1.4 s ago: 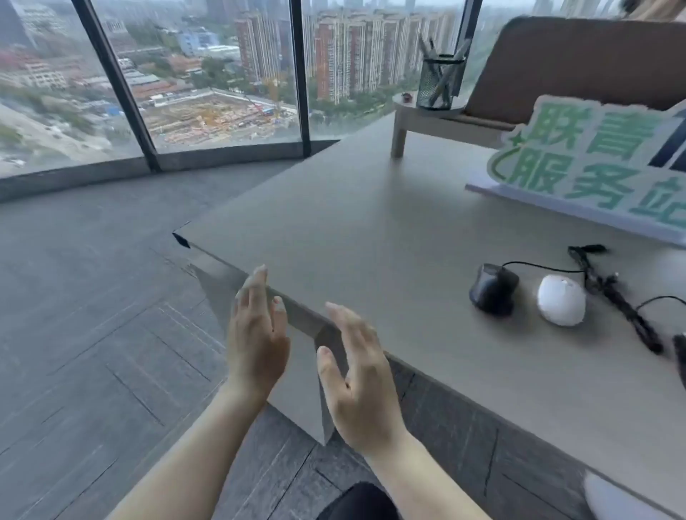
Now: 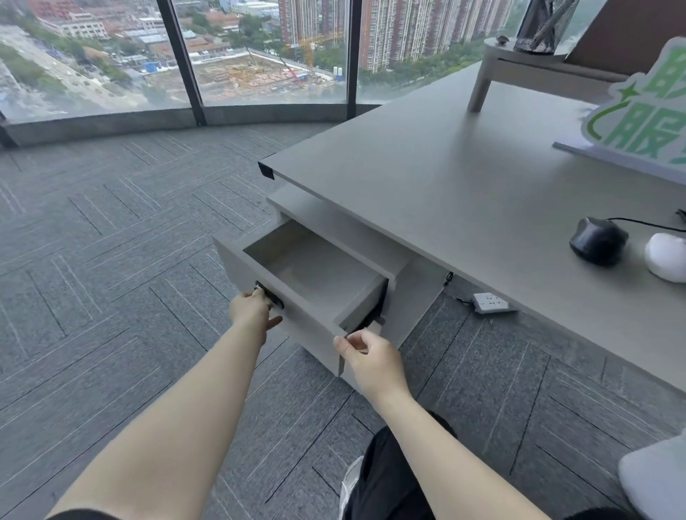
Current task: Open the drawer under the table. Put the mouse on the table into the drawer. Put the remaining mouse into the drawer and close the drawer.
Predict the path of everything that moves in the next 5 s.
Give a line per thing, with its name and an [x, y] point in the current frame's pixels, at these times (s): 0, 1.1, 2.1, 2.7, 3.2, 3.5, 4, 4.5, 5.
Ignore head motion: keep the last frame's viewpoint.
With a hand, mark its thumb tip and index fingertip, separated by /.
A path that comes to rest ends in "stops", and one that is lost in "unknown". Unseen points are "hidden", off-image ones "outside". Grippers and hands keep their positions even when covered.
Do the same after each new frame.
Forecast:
grey desk drawer: [305, 284] [283, 316] stops
black wired mouse: [598, 240] [598, 240] [602, 215] [329, 129] [242, 288] [258, 304] hidden hidden hidden
white wireless mouse: [668, 257] [668, 257] [663, 252] [412, 213] [310, 284] [315, 292] [320, 306] stops
left hand: [261, 293]/[261, 294] [250, 287]/[256, 275] [613, 230]/[590, 200] [352, 148]/[326, 108] [252, 290]/[229, 277] [272, 305]/[248, 296] [278, 283]/[264, 276] [667, 268]/[670, 253] outside
right hand: [337, 335]/[342, 345] [379, 333]/[368, 341] [667, 273]/[683, 252] [420, 230]/[418, 182] [325, 299]/[315, 274] [323, 304]/[320, 281] [330, 281]/[325, 265] outside outside

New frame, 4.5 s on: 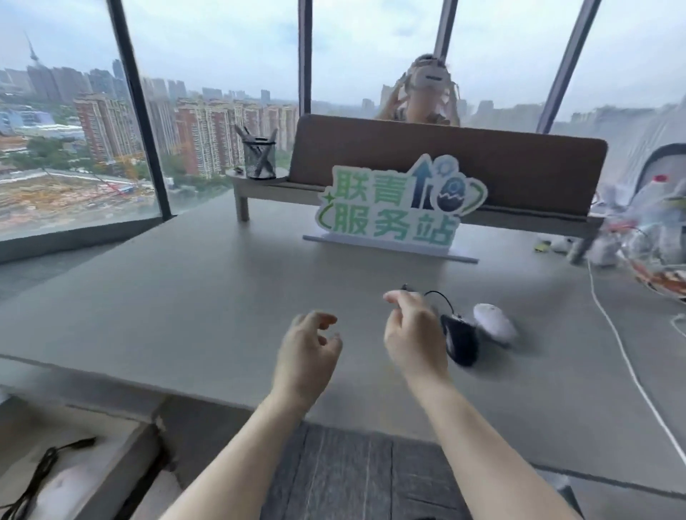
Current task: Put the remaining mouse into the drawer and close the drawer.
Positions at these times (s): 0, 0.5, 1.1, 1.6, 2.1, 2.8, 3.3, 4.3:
grey desk drawer: [64, 461] [64, 461] [64, 461] [64, 461] [64, 461] [64, 461] outside [42, 446]
black wired mouse: [460, 339] [466, 332] [299, 287] outside outside outside outside hidden
white wireless mouse: [495, 323] [490, 316] [358, 291] outside outside outside outside hidden
left hand: [334, 334]/[336, 320] [477, 345]/[465, 321] [315, 296]/[299, 271] outside outside outside outside [46, 484]/[44, 458]
right hand: [400, 315]/[386, 299] [481, 324]/[480, 311] [351, 304]/[351, 269] outside outside outside outside [111, 476]/[163, 433]

